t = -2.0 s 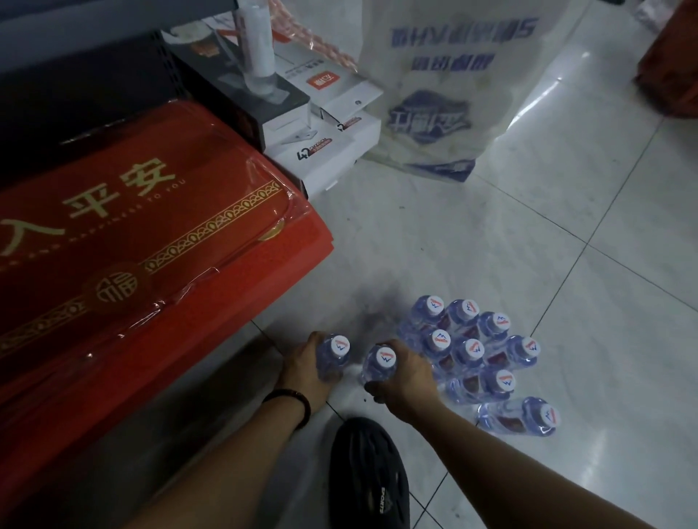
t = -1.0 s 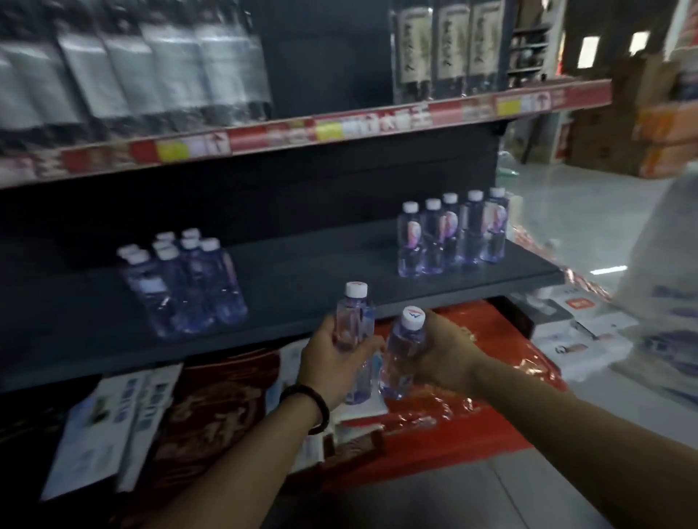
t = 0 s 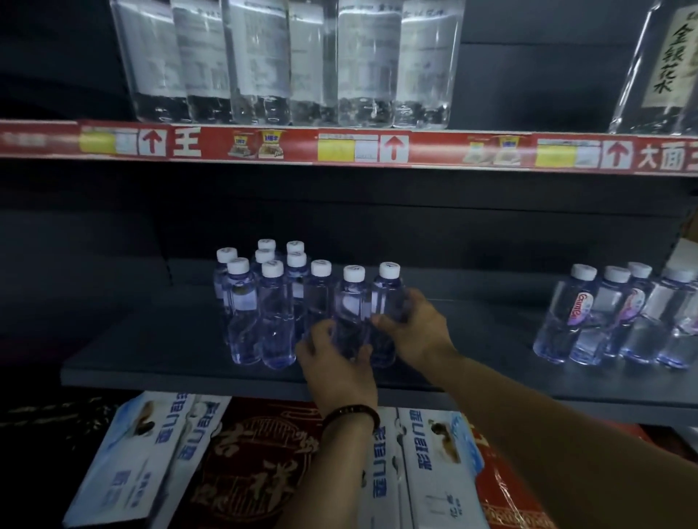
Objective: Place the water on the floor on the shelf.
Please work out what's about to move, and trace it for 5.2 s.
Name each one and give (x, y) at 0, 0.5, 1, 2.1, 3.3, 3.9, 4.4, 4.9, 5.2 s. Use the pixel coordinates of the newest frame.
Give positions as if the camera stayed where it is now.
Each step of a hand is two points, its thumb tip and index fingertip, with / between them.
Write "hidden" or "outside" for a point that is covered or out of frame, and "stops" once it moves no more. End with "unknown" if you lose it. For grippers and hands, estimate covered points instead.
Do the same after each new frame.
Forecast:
small purple water bottle: (351, 316) (353, 313) (366, 302) stops
small purple water bottle: (386, 313) (338, 286) (341, 278) stops
small purple water bottle: outside outside outside outside outside outside (605, 523) (344, 333) (323, 322)
small purple water bottle: outside outside outside outside outside outside outside (414, 341) (375, 322)
left hand: (366, 346)/(337, 323) (353, 357)/(340, 340) (357, 367)/(353, 355) outside outside outside (673, 496)/(605, 475) (367, 354)/(332, 316) (341, 332)/(305, 297)
right hand: (375, 316)/(391, 299) (372, 312)/(354, 319) (400, 320)/(393, 324) unknown

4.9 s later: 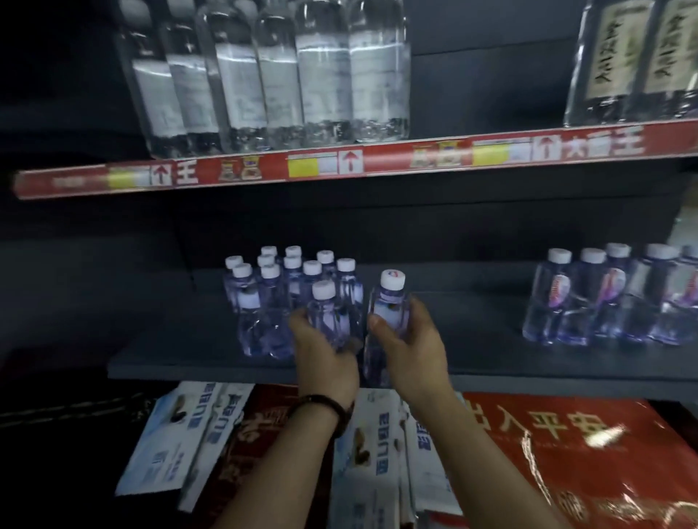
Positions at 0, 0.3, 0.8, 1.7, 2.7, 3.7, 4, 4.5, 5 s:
small purple water bottle: (328, 322) (313, 315) (316, 313) (305, 311) stops
small purple water bottle: (385, 325) (358, 313) (350, 314) (336, 306) stops
small purple water bottle: outside outside outside outside outside outside outside outside (550, 498)
small purple water bottle: outside outside outside outside outside outside outside outside (621, 523)
left hand: (349, 339)/(317, 308) (330, 322)/(296, 293) (334, 327)/(303, 310) (317, 356)/(319, 345) outside outside outside outside (601, 483)/(550, 450)
right hand: (377, 317)/(384, 301) (346, 314)/(363, 281) (351, 346)/(359, 319) (356, 348)/(352, 331) unknown

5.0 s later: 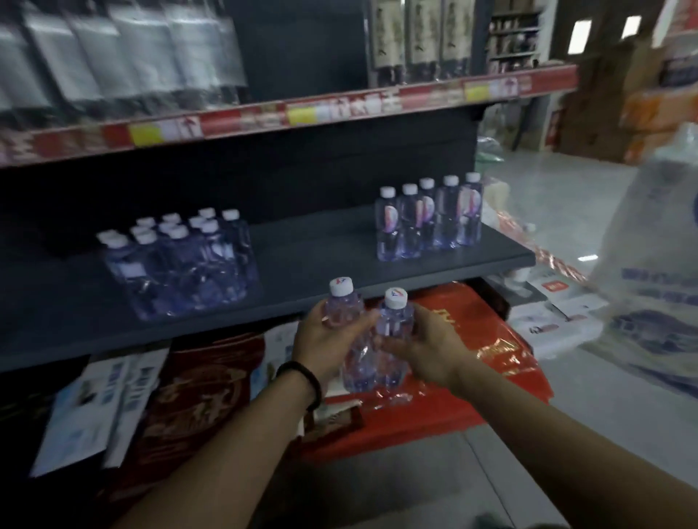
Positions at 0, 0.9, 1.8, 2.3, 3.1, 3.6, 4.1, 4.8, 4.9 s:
small purple water bottle: (351, 334) (239, 258) (249, 256) stops
small purple water bottle: (394, 338) (266, 250) (255, 235) stops
small purple water bottle: outside outside outside outside outside outside outside (631, 498) (593, 456)
small purple water bottle: outside outside outside outside outside outside outside outside (672, 466)
left hand: (379, 318)/(362, 313) (253, 252)/(227, 241) (253, 286)/(253, 279) (272, 300)/(273, 295) outside outside outside (657, 473)/(644, 458) (611, 423)/(603, 415)
right hand: (374, 344)/(387, 324) (261, 255)/(270, 247) (261, 264)/(256, 259) (277, 270)/(273, 264) outside outside outside (672, 490)/(680, 470) (631, 441)/(636, 418)

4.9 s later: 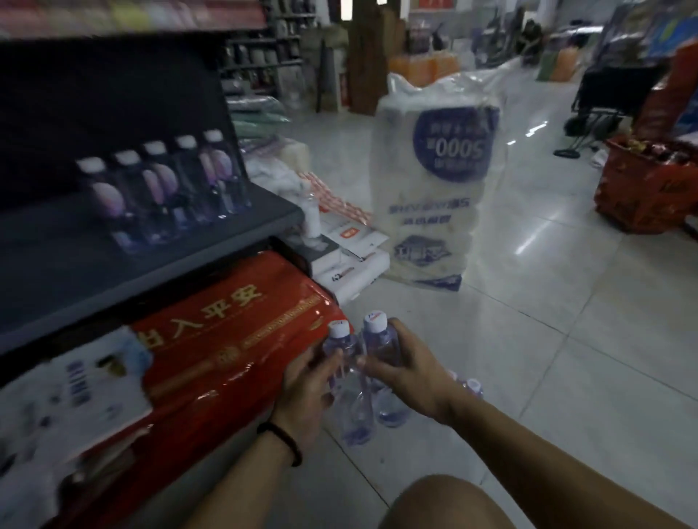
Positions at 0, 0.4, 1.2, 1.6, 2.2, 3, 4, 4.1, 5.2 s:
small purple water bottle: (348, 382) (72, 352) outside outside outside stops
small purple water bottle: (384, 369) (106, 324) outside outside outside stops
small purple water bottle: (441, 393) (441, 393) (441, 393) (441, 393) (441, 393) (441, 393) (448, 395) (447, 399) (154, 345)
small purple water bottle: (472, 389) (472, 389) (472, 389) (472, 389) (472, 389) (472, 389) (465, 400) (464, 405) (199, 314)
left hand: (346, 350)/(350, 343) (75, 318)/(33, 294) outside outside outside (266, 393)/(265, 384) (457, 415)/(452, 382) (458, 414)/(450, 386) (154, 317)/(140, 297)
right hand: (359, 361)/(366, 337) (83, 330)/(101, 285) outside outside outside (336, 349)/(334, 324) (465, 414)/(463, 388) (462, 425)/(460, 395) (180, 308)/(202, 293)

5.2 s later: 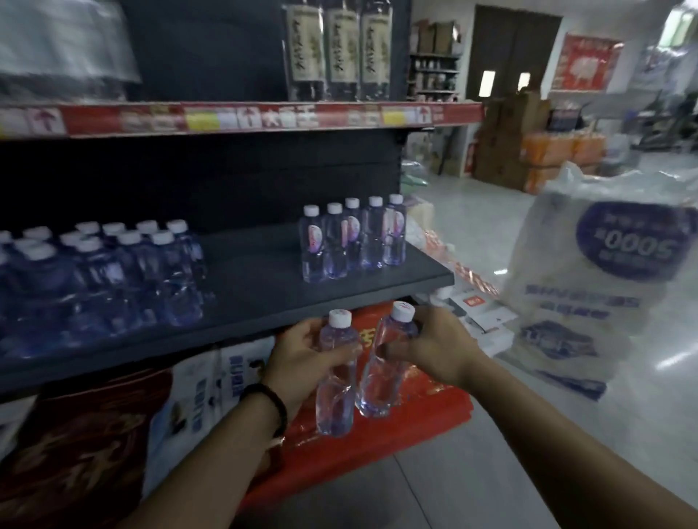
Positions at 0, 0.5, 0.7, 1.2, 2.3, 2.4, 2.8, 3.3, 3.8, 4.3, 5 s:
small purple water bottle: (337, 373) (278, 265) (291, 248) (298, 257) (305, 259) (304, 259) (327, 257) (361, 243) (384, 242) stops
small purple water bottle: (387, 360) (330, 246) (337, 251) (335, 254) (336, 251) (334, 251) (356, 249) (396, 241) (405, 238) stops
left hand: (358, 352)/(347, 331) (287, 249)/(279, 234) (294, 236)/(293, 220) (306, 272)/(291, 258) (308, 279)/(297, 270) (305, 280)/(296, 271) (337, 276)/(323, 271) (380, 263)/(354, 256) (393, 264)/(371, 255) (396, 261)/(373, 251) (214, 317)/(210, 305)
right hand: (381, 351)/(394, 342) (315, 235)/(340, 246) (317, 240)/(343, 228) (328, 279)/(336, 260) (324, 280)/(347, 264) (326, 278)/(340, 260) (349, 274)/(359, 259) (391, 266)/(402, 248) (402, 262)/(414, 245) (402, 261)/(419, 246) (233, 294)/(236, 285)

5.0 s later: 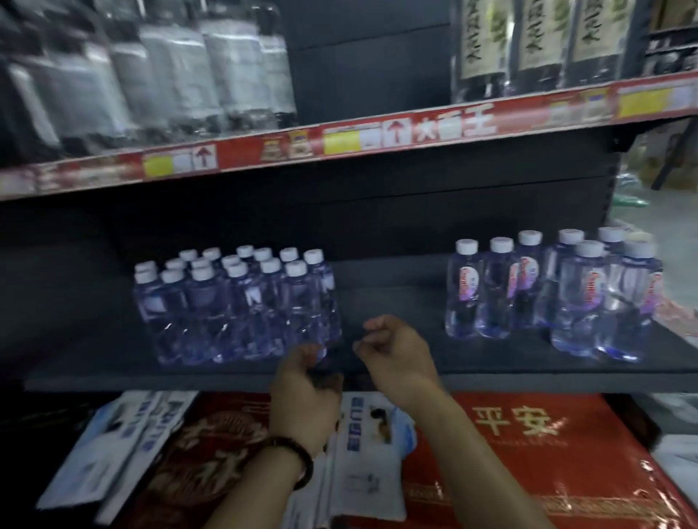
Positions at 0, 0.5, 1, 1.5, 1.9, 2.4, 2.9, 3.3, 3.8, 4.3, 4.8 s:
small purple water bottle: (302, 311) (306, 312) (371, 311) (454, 310) (512, 309) (542, 302) stops
small purple water bottle: (323, 297) (323, 297) (323, 297) (323, 297) (323, 297) (323, 297) (323, 297) (323, 297) (319, 297) (358, 305) (443, 311)
left hand: (332, 369)/(329, 355) (318, 348)/(301, 317) (351, 355)/(351, 326) (441, 353)/(440, 313) (496, 368)/(499, 318) (534, 374)/(530, 320) (451, 350)/(469, 325) (303, 361)/(316, 330) (320, 353)/(304, 311) (354, 339)/(353, 310) (443, 337)/(443, 325)
right hand: (356, 345)/(362, 333) (317, 344)/(306, 323) (370, 336)/(371, 317) (463, 342)/(451, 315) (521, 363)/(525, 309) (544, 376)/(554, 320) (498, 352)/(491, 315) (359, 345)/(350, 324) (321, 326)/(335, 297) (367, 339)/(359, 311) (468, 350)/(445, 321)

